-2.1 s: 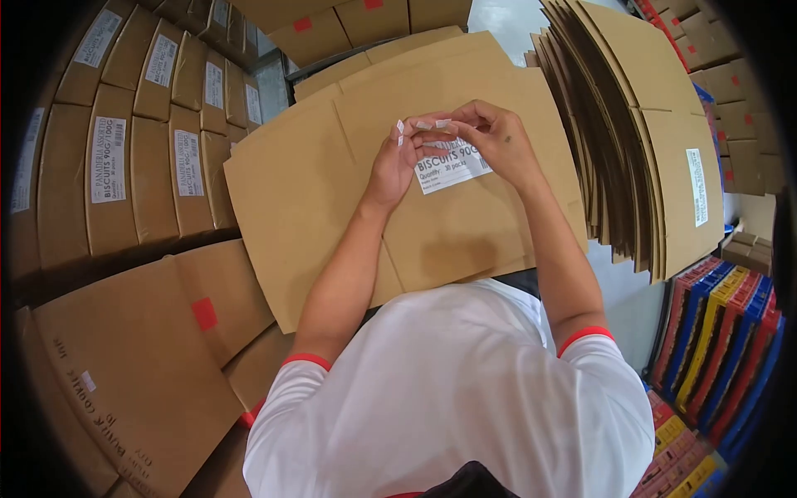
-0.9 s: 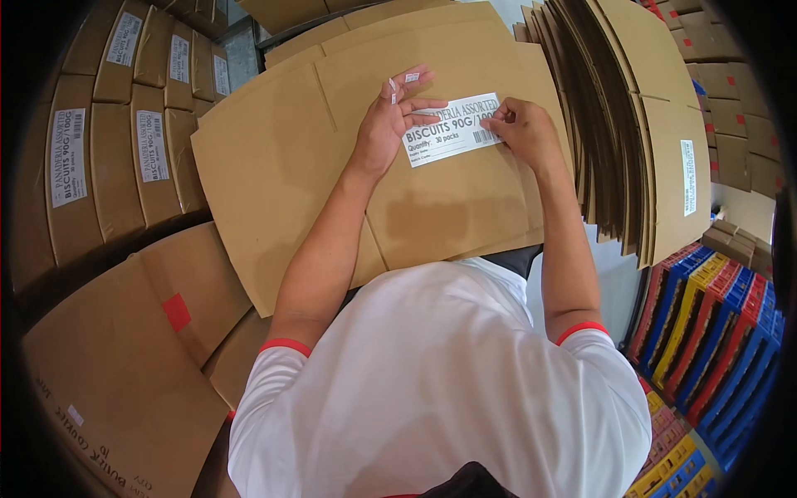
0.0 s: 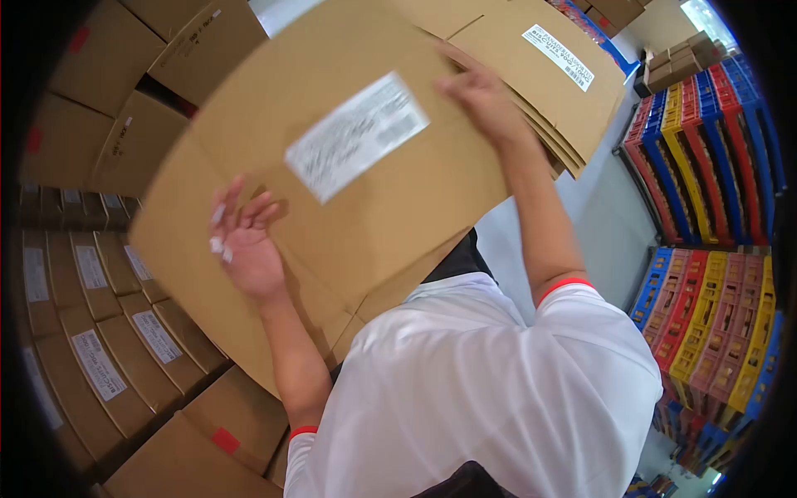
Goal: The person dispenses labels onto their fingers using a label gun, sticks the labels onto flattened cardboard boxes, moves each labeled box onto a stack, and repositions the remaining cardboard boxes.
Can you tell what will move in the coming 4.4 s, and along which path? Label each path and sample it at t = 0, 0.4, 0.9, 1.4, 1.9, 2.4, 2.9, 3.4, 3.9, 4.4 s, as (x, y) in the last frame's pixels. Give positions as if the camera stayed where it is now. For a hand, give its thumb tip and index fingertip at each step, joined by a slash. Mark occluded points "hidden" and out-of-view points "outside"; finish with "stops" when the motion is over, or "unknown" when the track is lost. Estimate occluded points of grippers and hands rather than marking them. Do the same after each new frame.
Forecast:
flattened cardboard box: (330, 187) (543, 55) (485, 50) (485, 50) (485, 50) (485, 50) (485, 50) (485, 50) hidden hidden
flattened cardboard box: hidden (326, 239) (326, 239) (326, 239) (326, 239) (326, 239) (326, 239) (314, 228) (532, 21) (516, 40)
flattened cardboard box: hidden hidden hidden hidden hidden hidden hidden hidden (330, 244) (290, 269)
small white sticker label: (218, 214) (260, 208) (277, 205) (296, 201) (344, 156) (337, 152) hidden hidden hidden hidden
small white sticker label: (215, 245) (251, 231) (267, 236) (291, 237) (282, 228) (281, 228) (284, 227) (258, 237) (220, 257) (184, 278)
small white sticker label: (227, 254) (256, 240) (275, 245) (295, 249) (287, 239) (287, 238) (276, 243) (265, 248) (229, 264) (194, 281)
left hand: (214, 244)/(224, 189) (248, 233)/(263, 195) (260, 239)/(294, 185) (274, 242)/(295, 186) (266, 235)/(277, 185) (265, 234)/(281, 186) (269, 232)/(284, 185) (244, 239)/(258, 188) (230, 208)/(229, 206) (188, 282)/(191, 205)
right hand: (441, 83)/(437, 53) (625, 78)/(641, 74) (355, 150)/(350, 145) (302, 195)/(302, 191) (336, 148)/(346, 152) (332, 154)/(344, 153) (344, 141)/(357, 126) (367, 110)/(372, 100) (635, 89)/(644, 82) (599, 60)/(602, 51)

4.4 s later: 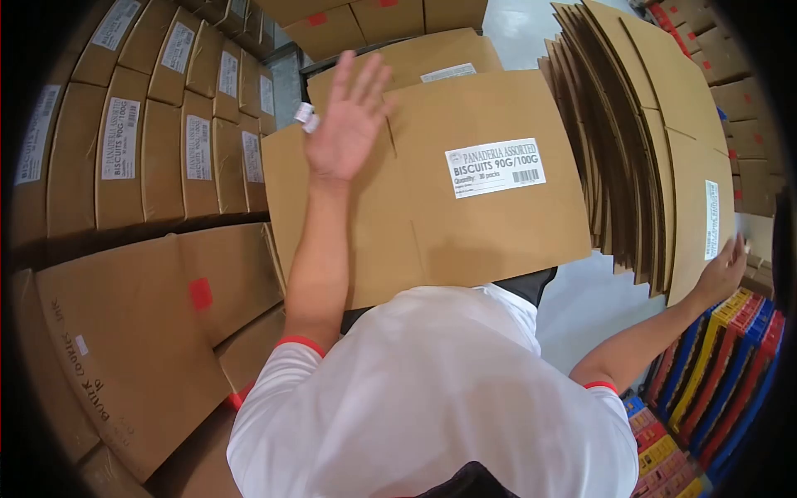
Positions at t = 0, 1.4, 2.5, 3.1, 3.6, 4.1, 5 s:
flattened cardboard box: (421, 187) (418, 186) (417, 188) (472, 141) (701, 161) (685, 146) (685, 146)
flattened cardboard box: (401, 62) (401, 62) (401, 62) (401, 62) (401, 62) (401, 62) (426, 75)
small white sticker label: (303, 113) (533, 160) (533, 162) hidden hidden hidden hidden
small white sticker label: (311, 123) (385, 90) (384, 95) hidden hidden hidden hidden
left hand: (315, 119)/(357, 54) (387, 90)/(372, 76) (384, 93)/(377, 84) (317, 66)/(308, 32) (321, 97)/(336, 82) (298, 104)/(310, 111) (294, 103)/(308, 112)
right hand: (731, 236)/(736, 231) (532, 155)/(534, 162) (534, 160)/(548, 159) (664, 169)/(661, 163) (730, 285)/(737, 286) (527, 109)/(533, 98) (535, 73)/(529, 77)

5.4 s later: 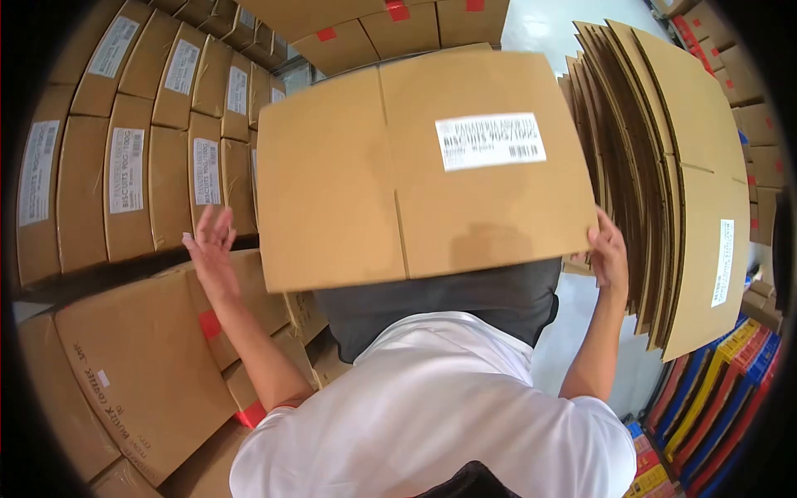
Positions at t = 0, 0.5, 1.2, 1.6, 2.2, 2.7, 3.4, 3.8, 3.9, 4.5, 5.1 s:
flattened cardboard box: (421, 174) (401, 225) (401, 225) (416, 214) (415, 221) (417, 218) (734, 167) (716, 167) stops
small white sticker label: (188, 239) (392, 205) (409, 202) (528, 184) (525, 189) hidden hidden hidden hidden hidden hidden
left hand: (186, 232)/(216, 204) (384, 213)/(435, 137) (385, 190)/(434, 136) (391, 130)/(370, 109) (385, 136)/(368, 122) (382, 134)/(366, 118) (330, 122)/(314, 100) (346, 156)/(339, 142) (327, 160)/(319, 148) (259, 190)/(259, 184) (295, 179)/(290, 172)
right hand: (590, 227)/(580, 205) (542, 211)/(540, 187) (417, 211)/(419, 204) (529, 178)/(530, 184) (524, 189)/(530, 194) (563, 184)/(579, 174) (745, 323)/(758, 313) (733, 339)/(744, 345) (738, 322)/(748, 326) (679, 222)/(698, 204) (476, 162)/(476, 143)

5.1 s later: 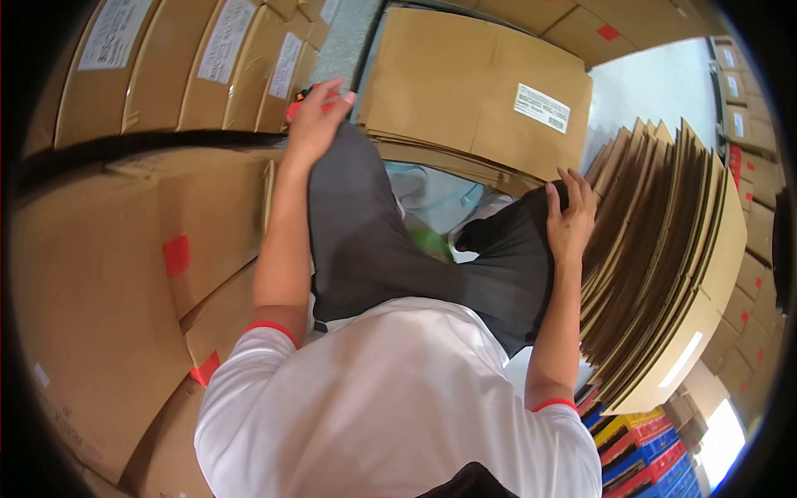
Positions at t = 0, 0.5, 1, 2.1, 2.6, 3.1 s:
stack of flattened cardboard boxes: (476, 100) (479, 100) (472, 108) (468, 117) (479, 106) (483, 99)
left hand: (348, 93)/(340, 80) (384, 85)/(373, 90) (383, 72)/(381, 84) (364, 76)/(376, 93) (361, 52)/(374, 68) (366, 45)/(375, 60)
right hand: (557, 188)/(566, 171) (586, 154)/(594, 164) (578, 138)/(570, 145) (582, 154)/(564, 159) (613, 138)/(589, 140) (605, 141)/(594, 144)

